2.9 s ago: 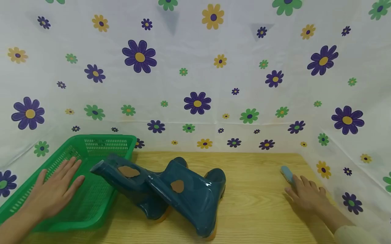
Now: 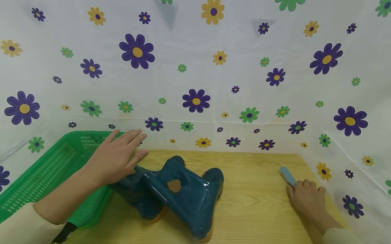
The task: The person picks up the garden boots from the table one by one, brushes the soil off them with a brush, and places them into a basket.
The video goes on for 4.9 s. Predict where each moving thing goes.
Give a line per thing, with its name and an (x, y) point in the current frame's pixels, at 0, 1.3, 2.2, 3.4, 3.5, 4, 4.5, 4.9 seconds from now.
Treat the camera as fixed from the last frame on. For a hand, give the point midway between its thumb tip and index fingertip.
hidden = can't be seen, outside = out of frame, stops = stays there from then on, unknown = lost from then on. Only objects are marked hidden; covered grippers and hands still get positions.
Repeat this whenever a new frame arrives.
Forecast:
dark teal rubber boot: (190, 197) (189, 197) (197, 200) stops
light blue brush: (291, 180) (280, 179) (275, 181) (263, 187) (261, 188) (261, 186) (265, 183) (260, 189)
left hand: (144, 144) (205, 175) (213, 188) stops
right hand: (282, 185) (272, 182) (267, 182) (253, 180) (252, 181) (253, 182) (256, 181) (254, 185)

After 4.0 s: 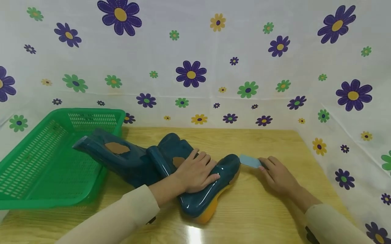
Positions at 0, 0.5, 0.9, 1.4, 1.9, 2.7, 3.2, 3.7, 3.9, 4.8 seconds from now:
light blue brush: (257, 164) (261, 161) (256, 167) (256, 164) (257, 164) (257, 170) (257, 170) (258, 169) (256, 175) (257, 174)
right hand: (249, 160) (252, 160) (249, 163) (248, 163) (249, 163) (250, 167) (249, 168) (250, 169) stops

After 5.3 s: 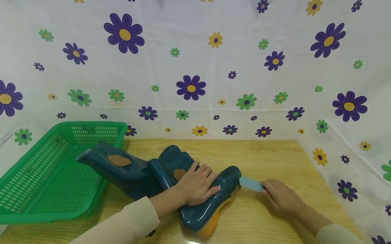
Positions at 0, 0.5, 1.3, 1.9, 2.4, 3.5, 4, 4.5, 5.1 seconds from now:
light blue brush: (258, 186) (258, 186) (255, 190) (247, 197) (243, 201) (277, 173) (272, 171) (261, 171) (261, 171)
left hand: (211, 177) (211, 177) (211, 177) (212, 178) (212, 178) (212, 177) (195, 164) (173, 152) (162, 159)
right hand: (251, 182) (251, 183) (249, 185) (241, 192) (238, 194) (270, 171) (264, 170) (254, 171) (253, 170)

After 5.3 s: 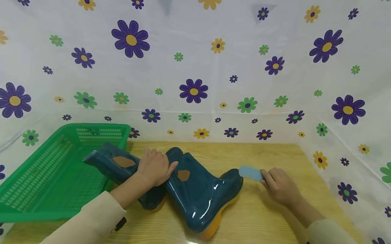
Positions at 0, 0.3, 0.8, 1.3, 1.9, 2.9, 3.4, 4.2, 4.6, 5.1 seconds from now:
dark teal rubber boot: (197, 192) (197, 192) (197, 192) (203, 194) (207, 190) stops
light blue brush: (257, 175) (248, 177) (245, 178) (247, 175) (244, 171) (214, 165) (217, 166) (211, 173) (213, 173) (209, 175)
left hand: (164, 162) (164, 161) (161, 162) (169, 160) (176, 157) stops
right hand: (251, 172) (243, 174) (239, 176) (241, 174) (237, 169) (210, 161) (212, 162) (208, 167) (208, 167) (205, 168)

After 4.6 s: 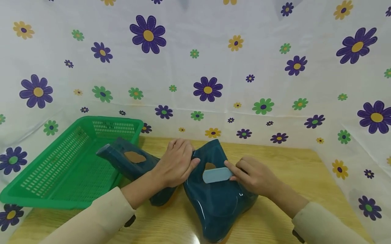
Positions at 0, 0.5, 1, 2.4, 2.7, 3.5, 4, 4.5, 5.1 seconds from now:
light blue brush: (224, 174) (220, 177) (224, 168) (223, 164) (227, 155) (221, 169) (225, 161) (226, 168) (226, 165)
right hand: (219, 168) (216, 169) (219, 163) (219, 161) (222, 156) (217, 166) (219, 160) (222, 164) (221, 163)

